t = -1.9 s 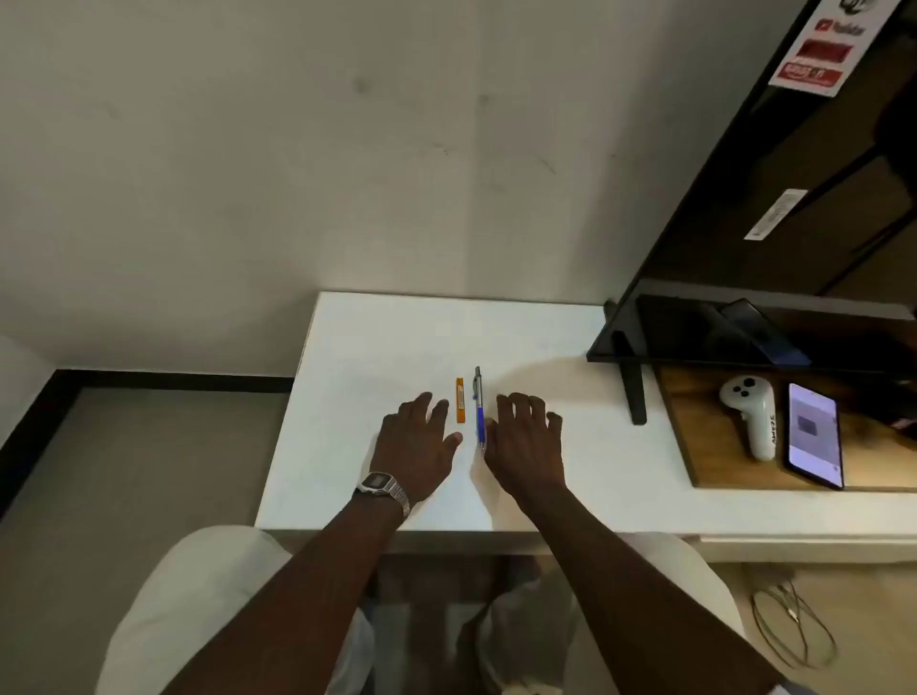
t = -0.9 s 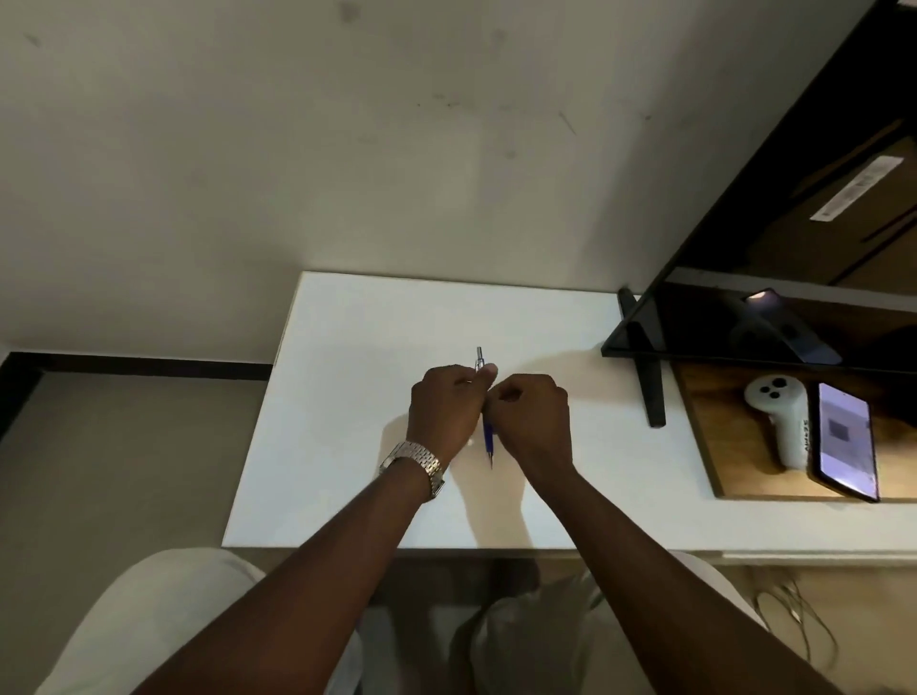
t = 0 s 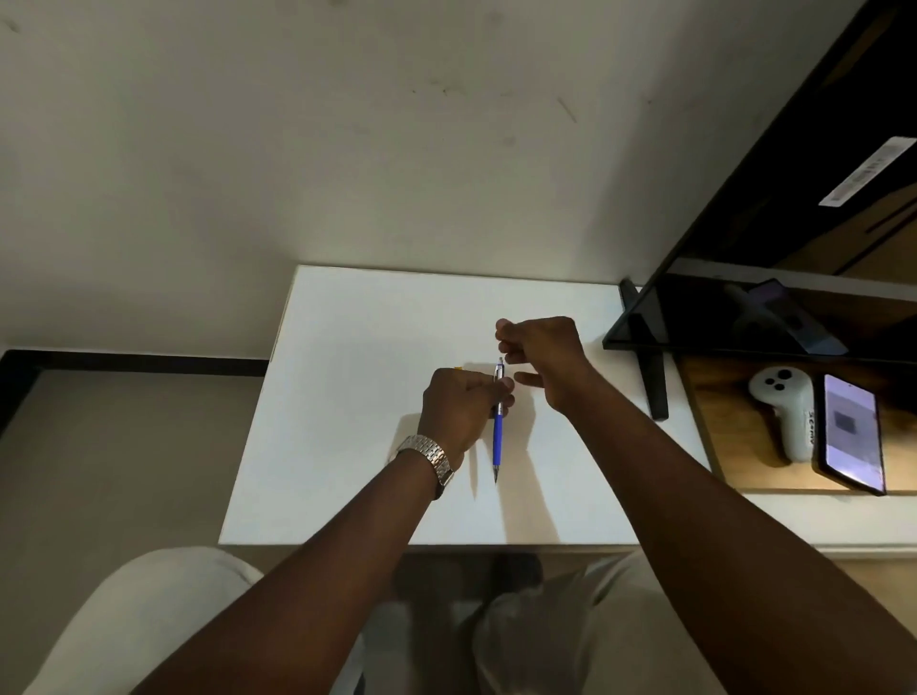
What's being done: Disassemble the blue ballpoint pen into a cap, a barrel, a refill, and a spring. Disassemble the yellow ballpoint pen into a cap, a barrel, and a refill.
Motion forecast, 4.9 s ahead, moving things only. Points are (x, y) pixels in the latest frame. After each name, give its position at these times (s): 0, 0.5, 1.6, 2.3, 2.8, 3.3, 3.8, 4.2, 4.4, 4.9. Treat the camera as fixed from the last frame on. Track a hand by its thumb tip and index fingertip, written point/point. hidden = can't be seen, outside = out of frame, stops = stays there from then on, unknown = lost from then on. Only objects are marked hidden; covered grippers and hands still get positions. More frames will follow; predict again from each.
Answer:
blue and silver pen: (499, 420) (497, 435) (507, 447) (511, 453) (522, 441) (518, 422) (509, 417) (507, 416) (509, 417) (482, 405)
yellow translucent refill barrel: (458, 368) (458, 368) (458, 368) (458, 368) (458, 368) (458, 368) (463, 390) (462, 396) (464, 401) (473, 386)
small silver pen cap: (502, 334) hidden hidden hidden (541, 377) stops
small orange cap: hidden hidden hidden hidden hidden hidden (462, 413) (462, 420) (463, 426) (480, 410)
left hand: (506, 382)/(509, 394) (505, 396)/(510, 411) (514, 405)/(516, 418) (515, 412)/(516, 425) (520, 405)/(513, 408) (471, 393)/(469, 398) (469, 384)/(448, 387) (461, 398)/(448, 402) (467, 399)/(453, 411) (479, 375)/(473, 380)
right hand: (500, 326)/(499, 342) (531, 369)/(545, 372) (507, 369)/(510, 377) (533, 371)/(543, 379) (505, 452)/(515, 459) (503, 425)/(518, 446) (512, 419)/(517, 423) (498, 417)/(520, 425) (499, 414)/(522, 435) (500, 387)/(505, 404)

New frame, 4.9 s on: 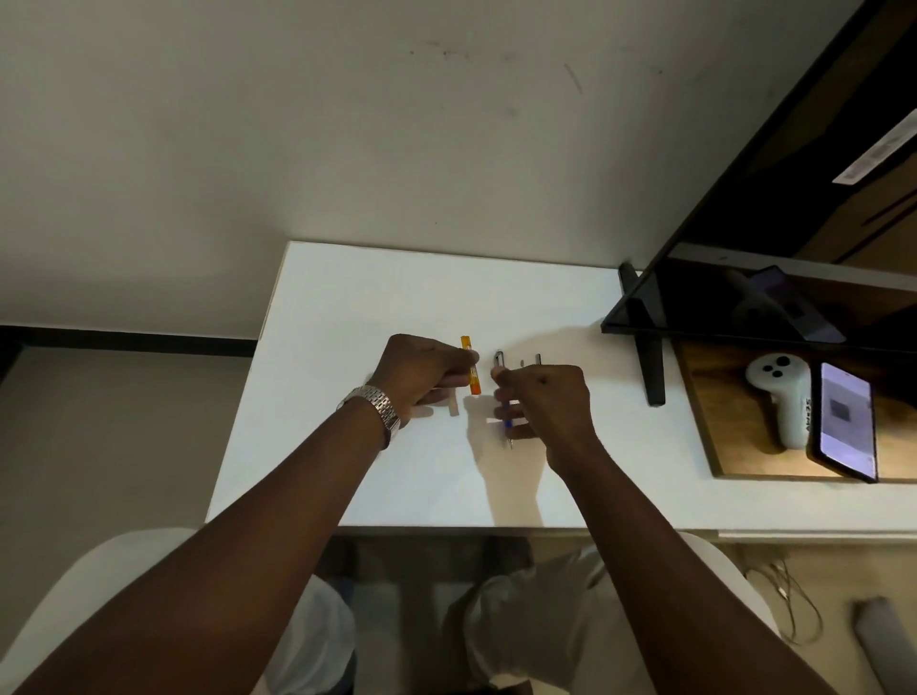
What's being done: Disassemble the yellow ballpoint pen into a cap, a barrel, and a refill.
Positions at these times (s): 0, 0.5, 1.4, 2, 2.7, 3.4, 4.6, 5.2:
yellow translucent refill barrel: (470, 364) (450, 349) (430, 352) (439, 356) (449, 339) (449, 333) (438, 364) (440, 355)
small orange cap: (476, 391) (457, 377) (444, 414) stops
left hand: (475, 356)/(469, 361) (451, 351)/(453, 351) (432, 350)/(432, 349) (442, 353)/(443, 352) (448, 342)/(450, 333) (451, 336)/(448, 324) (444, 364)/(429, 367) (512, 362)/(515, 369)
right hand: (496, 369)/(501, 386) (464, 384)/(458, 381) (451, 408)/(445, 408) (470, 384)/(459, 380) (468, 384)/(451, 364) (457, 375)/(451, 364) (540, 403)/(535, 396) (546, 380)/(536, 378)

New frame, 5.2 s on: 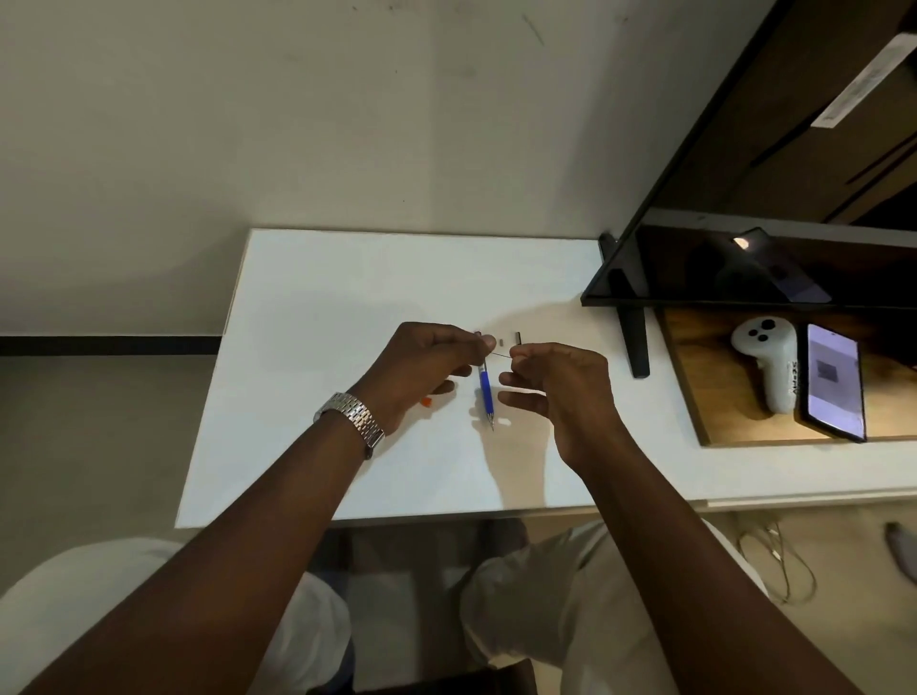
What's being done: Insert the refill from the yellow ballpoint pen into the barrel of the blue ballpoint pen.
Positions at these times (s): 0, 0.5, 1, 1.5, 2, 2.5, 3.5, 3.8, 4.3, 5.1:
blue and silver pen: (486, 381) (486, 381) (486, 381) (477, 379) (479, 369) (479, 350) (455, 306) stops
thin dark refill: (503, 355) (505, 333) (534, 327) (535, 331) hidden hidden (486, 205) (478, 212) hidden hidden
left hand: (486, 340)/(489, 348) (482, 342)/(484, 351) (470, 350)/(465, 361) (485, 348)/(464, 348) (495, 333)/(486, 338) (496, 316)/(492, 306) (471, 282)/(467, 262) (468, 278)/(463, 258) stops
right hand: (523, 357)/(513, 357) (502, 349)/(495, 344) (526, 343)/(519, 337) (527, 344)/(522, 340) (529, 317)/(522, 315) (513, 262)/(504, 262) (491, 222)/(480, 226) (483, 229)/(475, 235) (477, 240)/(468, 244) (506, 248)/(497, 248)

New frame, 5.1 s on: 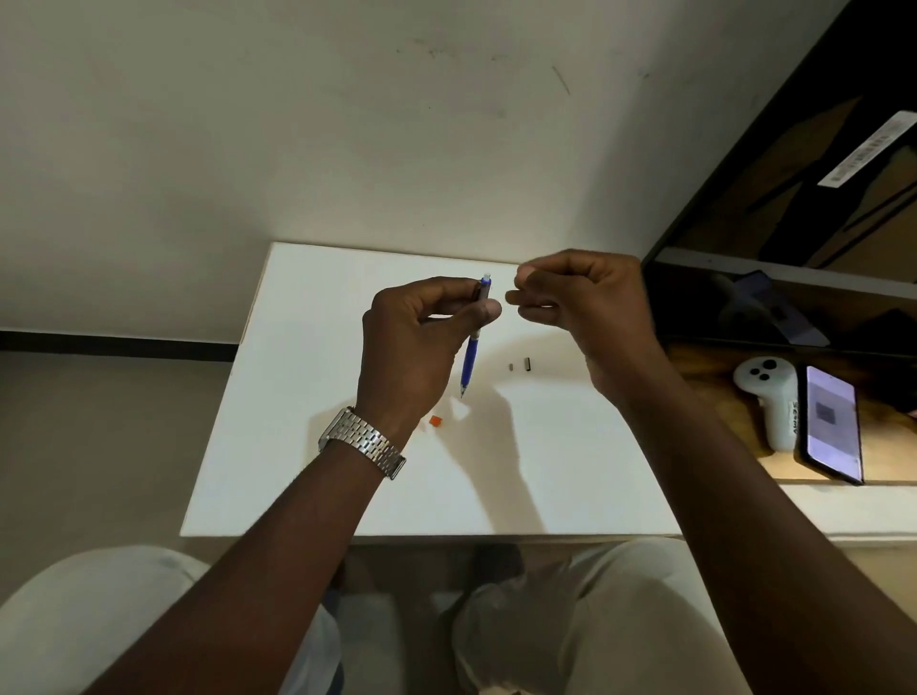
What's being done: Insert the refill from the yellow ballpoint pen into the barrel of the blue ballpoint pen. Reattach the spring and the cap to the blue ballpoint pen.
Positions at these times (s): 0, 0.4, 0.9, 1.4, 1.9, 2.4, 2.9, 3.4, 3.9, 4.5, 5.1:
blue and silver pen: (474, 337) (479, 346) (481, 352) stops
small silver pen cap: (527, 364) (527, 364) (527, 364) (527, 364) (527, 364) (527, 364) (527, 364) (526, 343) (525, 322) (499, 277) (499, 278)
tiny grey pen insert (spring or plug): (512, 367) (508, 348) (503, 320) (496, 287) (490, 293) (491, 296) (490, 291) (492, 293) (492, 291) (494, 290) hidden
left hand: (488, 305)/(485, 290) (491, 315)/(485, 302) (497, 320)/(491, 305) stops
right hand: (528, 279)/(520, 279) (524, 361)/(519, 369) (508, 357)/(520, 353) (508, 274)/(498, 260) (507, 282)/(496, 271) (504, 289)/(494, 278) (540, 299)/(530, 284) (531, 371)/(520, 365) (537, 329)/(521, 319) (508, 270)/(502, 253) (506, 283)/(501, 259)

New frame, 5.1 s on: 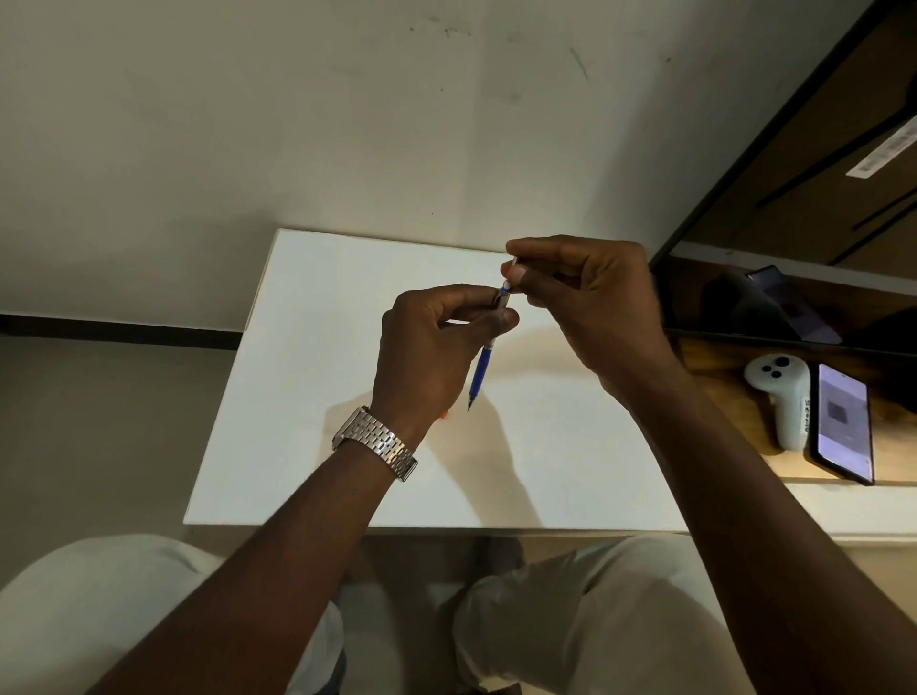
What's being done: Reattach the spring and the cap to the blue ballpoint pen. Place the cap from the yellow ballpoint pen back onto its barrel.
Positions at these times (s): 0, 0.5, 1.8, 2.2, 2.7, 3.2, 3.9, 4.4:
blue and silver pen: (487, 345) (486, 344) (501, 350) (516, 359) (525, 385) (518, 353) stops
small silver pen cap: (512, 267) (506, 275) (504, 279) (513, 295) (518, 338) stops
left hand: (506, 314)/(499, 298) (503, 311)/(500, 299) (511, 314)/(501, 306) (503, 329)/(484, 315) (438, 343)/(436, 335) (440, 335)/(420, 363) (437, 355)/(416, 357) (450, 358)/(439, 360)
right hand: (519, 272)/(514, 247) (516, 278)/(507, 257) (502, 359)/(509, 346) (513, 361)/(519, 354) (523, 385)/(527, 390) (492, 372)/(508, 373) (438, 407)/(443, 400) (466, 379)/(458, 379)

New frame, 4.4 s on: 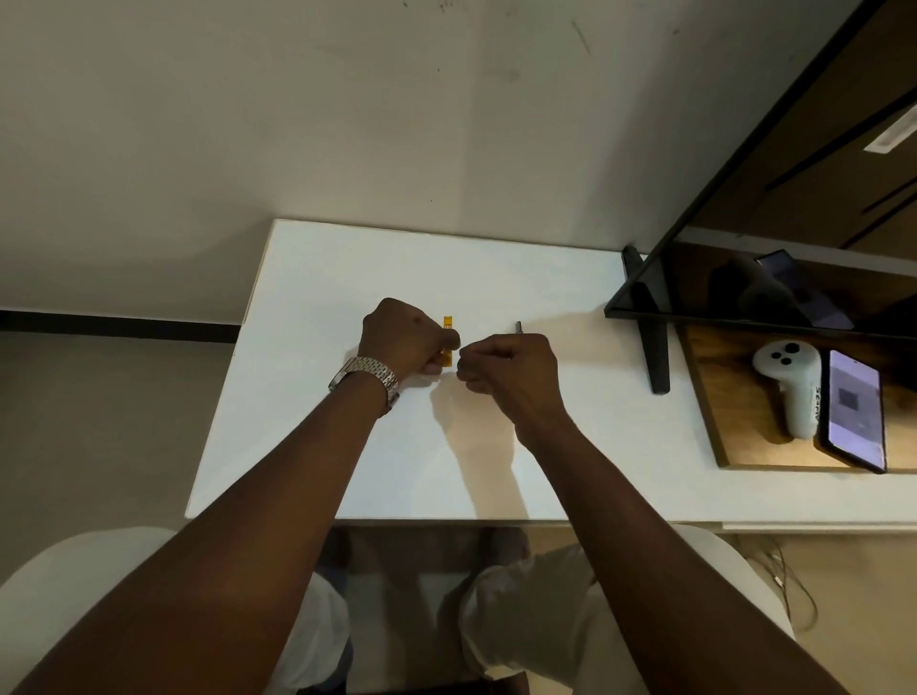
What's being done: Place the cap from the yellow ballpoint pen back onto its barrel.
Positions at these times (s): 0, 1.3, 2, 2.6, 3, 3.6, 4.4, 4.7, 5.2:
yellow translucent refill barrel: (447, 341) (461, 329) (462, 327) (463, 328) (467, 323) (468, 325) (465, 327) (451, 338) (441, 348)
left hand: (451, 347)/(440, 350) (472, 331)/(458, 326) (472, 330)/(459, 324) (473, 329)/(464, 324) (475, 324)/(464, 319) (477, 326)/(463, 321) (473, 326)/(462, 324) (461, 338)/(450, 339) (444, 352)/(435, 352)
right hand: (468, 369)/(460, 368) (467, 369)/(478, 360) (475, 364)/(485, 357) (472, 368)/(483, 359) (475, 366)/(487, 357) (481, 365)/(489, 357) (471, 355)/(474, 351) (453, 369)/(455, 372) (434, 361)/(448, 380)

